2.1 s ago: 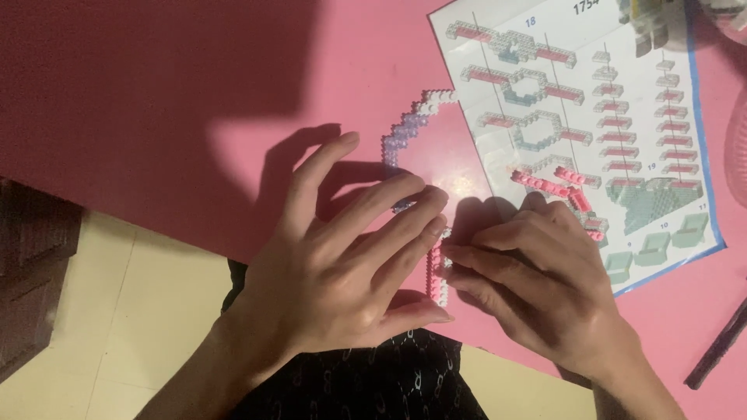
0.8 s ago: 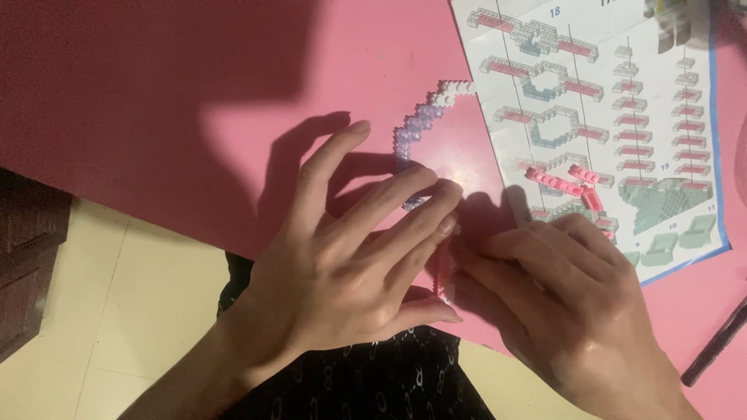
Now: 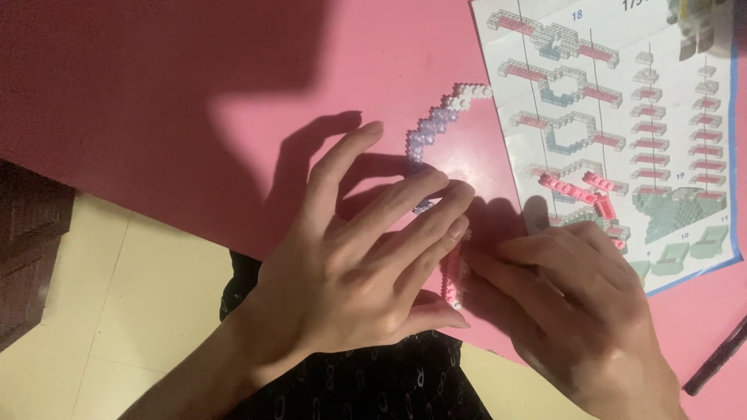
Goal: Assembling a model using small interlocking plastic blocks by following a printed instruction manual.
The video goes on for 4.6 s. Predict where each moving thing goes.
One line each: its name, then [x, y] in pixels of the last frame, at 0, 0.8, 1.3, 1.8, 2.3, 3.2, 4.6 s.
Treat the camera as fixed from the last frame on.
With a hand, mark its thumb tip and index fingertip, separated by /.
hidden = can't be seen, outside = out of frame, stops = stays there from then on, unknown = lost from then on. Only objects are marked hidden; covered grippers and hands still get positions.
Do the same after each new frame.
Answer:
purple, blue, pink and white block assembly: [428, 202] [425, 204] [423, 205] [423, 205] [424, 207] [435, 226] outside
small white block: [463, 267] [459, 266] [459, 267] [460, 268] hidden hidden [654, 69]
left hand: [479, 333]/[443, 233] [478, 334]/[442, 231] [478, 332]/[441, 231] [476, 335]/[438, 231] [471, 336]/[440, 232] [436, 292]/[443, 241] [584, 71]/[657, 15]
right hand: [462, 299]/[479, 258] [463, 302]/[478, 260] [463, 299]/[475, 257] [464, 298]/[477, 259] [466, 299]/[480, 263] [480, 327]/[489, 299] [653, 109]/[646, 77]

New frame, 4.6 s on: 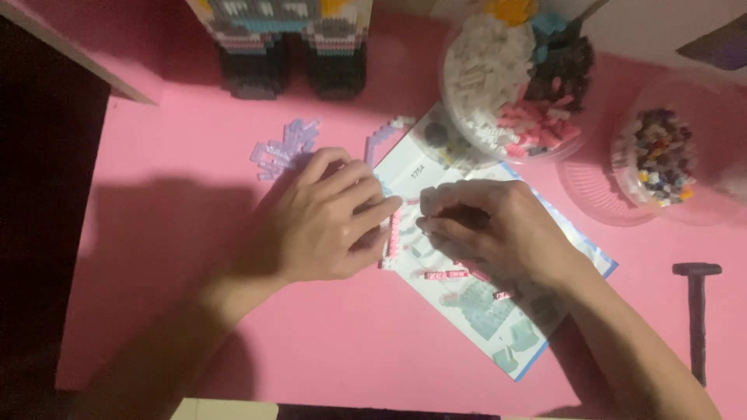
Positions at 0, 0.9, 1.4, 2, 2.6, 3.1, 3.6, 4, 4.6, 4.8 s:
small white block: [423, 209] [421, 234] [420, 234] [404, 228] stops
left hand: [381, 232]/[394, 199] [396, 266]/[405, 178] [397, 277]/[407, 186] stops
right hand: [430, 229]/[426, 210] [427, 249]/[426, 220] [429, 254]/[423, 223] [410, 245]/[410, 222] [415, 238]/[414, 219] [411, 240]/[417, 217] [411, 230]/[414, 220] [410, 229]/[411, 220] [415, 227]/[407, 213] [413, 227]/[406, 215]

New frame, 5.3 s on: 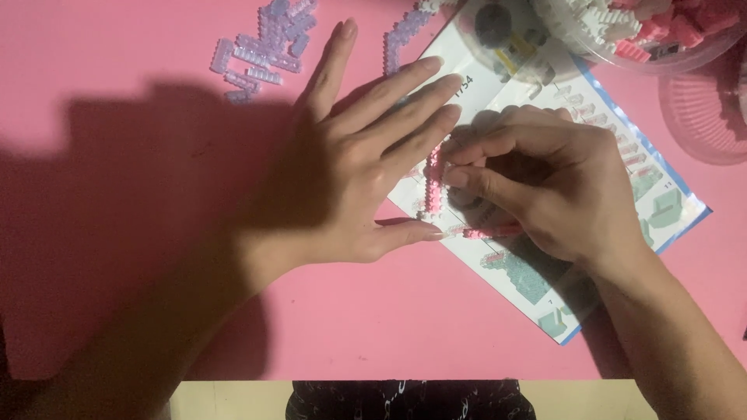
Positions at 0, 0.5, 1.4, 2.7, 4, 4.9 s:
left hand: [433, 240]/[447, 116] [432, 242]/[450, 117] [434, 232]/[448, 114] [420, 238]/[444, 170] [420, 237]/[428, 187] [420, 230]/[419, 174]
right hand: [459, 174]/[454, 165] [460, 163]/[455, 153] [457, 160]/[452, 144] [465, 163]/[453, 146] [459, 163]/[455, 150] [459, 192]/[449, 152]

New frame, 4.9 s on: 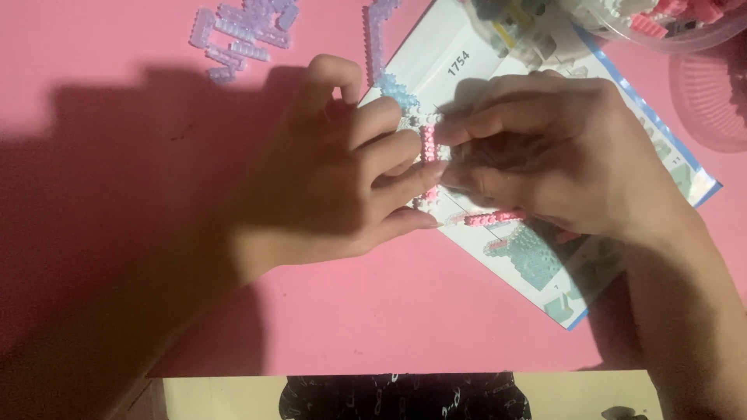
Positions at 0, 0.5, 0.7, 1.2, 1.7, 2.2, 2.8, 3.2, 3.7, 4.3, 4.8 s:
purple, blue, pink and white block assembly: [402, 99] [399, 97] [398, 98] [399, 103] [399, 102] [401, 105] [404, 105] [408, 103] [404, 105] [405, 102] [396, 114]
small white block: [444, 153] [443, 155] [442, 156] [442, 159] [441, 158] [439, 156] [440, 157] [441, 156] [437, 158] [439, 155] [555, 174]
left hand: [420, 220]/[420, 161] [422, 226]/[441, 155] [423, 232]/[447, 120] [428, 232]/[424, 107] [425, 229]/[418, 107] [426, 229]/[418, 108] [426, 229]/[420, 106] [424, 226]/[412, 108] [425, 228]/[412, 110] [427, 223]/[416, 97] [425, 251]/[421, 117]
right hand: [461, 180]/[451, 137] [458, 180]/[454, 141] [451, 181]/[454, 140] [444, 182]/[448, 143] [446, 182]/[448, 141] [448, 180]/[444, 134] [447, 179]/[447, 138] [447, 180]/[450, 137] [455, 181]/[451, 134] [453, 182]/[453, 137] [550, 184]/[568, 158]

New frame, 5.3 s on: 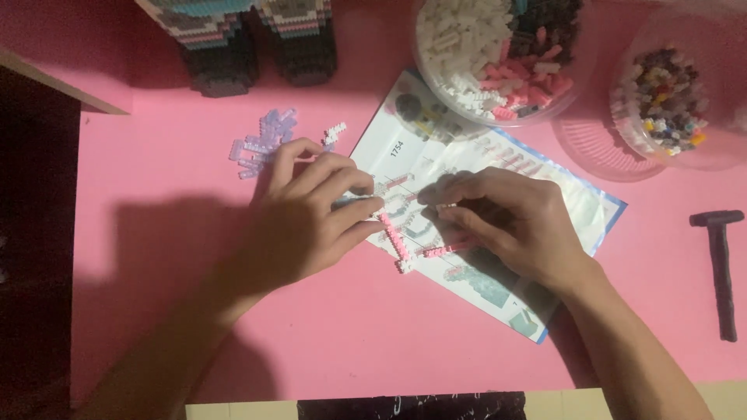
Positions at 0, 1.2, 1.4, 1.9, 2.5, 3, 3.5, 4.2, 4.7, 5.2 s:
purple, blue, pink and white block assembly: [354, 201] [356, 283] [351, 271] [334, 251] [367, 189] [378, 200] [380, 206] [401, 196] stops
small white block: [445, 208] [451, 202] [452, 201] [456, 198] [460, 195] [458, 192] [415, 188] [425, 183] stops
left hand: [375, 228]/[375, 206] [361, 290]/[361, 277] [371, 278]/[352, 277] [345, 258]/[319, 254] [389, 194]/[366, 192] [390, 226]/[375, 179] [390, 226]/[380, 179] [401, 199]/[402, 187] [400, 190]/[406, 182] [404, 194]/[406, 187]
right hand: [453, 212]/[448, 193] [456, 210]/[452, 181] [453, 208]/[451, 183] [455, 209]/[458, 185] [488, 208]/[478, 182] [482, 204]/[474, 180] [438, 196]/[430, 175] [434, 202]/[432, 168] stops

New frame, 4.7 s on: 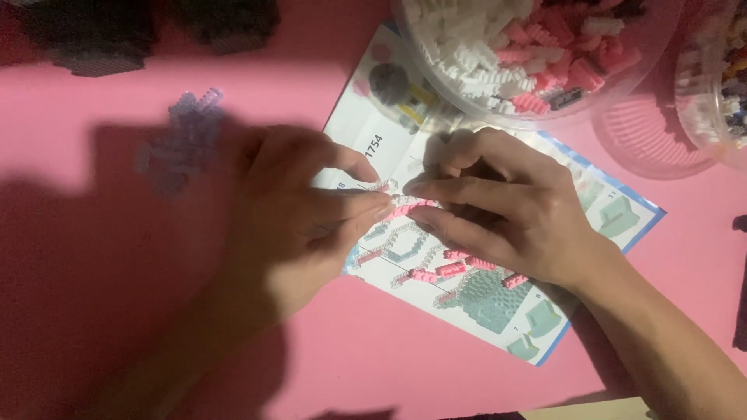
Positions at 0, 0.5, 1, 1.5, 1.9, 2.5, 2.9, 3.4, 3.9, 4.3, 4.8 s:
purple, blue, pink and white block assembly: [379, 218] [380, 219] [379, 221] [378, 223] [380, 224] [378, 225] [378, 225] [383, 225] [382, 228] [382, 230] [359, 228]
small white block: [409, 199] [408, 199] [405, 201] [401, 202] [400, 204] [404, 205] [407, 205] [411, 206] [403, 211] [403, 215] [414, 210]
left hand: [376, 210]/[383, 206] [382, 214]/[383, 209] [383, 212]/[385, 209] [384, 212]/[382, 209] [388, 212]/[379, 214] [396, 211]/[387, 220] [393, 217]/[385, 216] [385, 217]/[385, 222] [392, 218]/[395, 217] [393, 237]/[379, 241] [386, 230]/[388, 213]
right hand: [424, 224]/[420, 184] [421, 224]/[415, 184] [423, 225]/[414, 189] [421, 228]/[409, 196] [418, 220]/[408, 194] [411, 209]/[398, 207] [420, 219]/[401, 211] [421, 234]/[416, 189] [417, 220]/[422, 209] [419, 225]/[421, 212] [430, 216]/[426, 205]

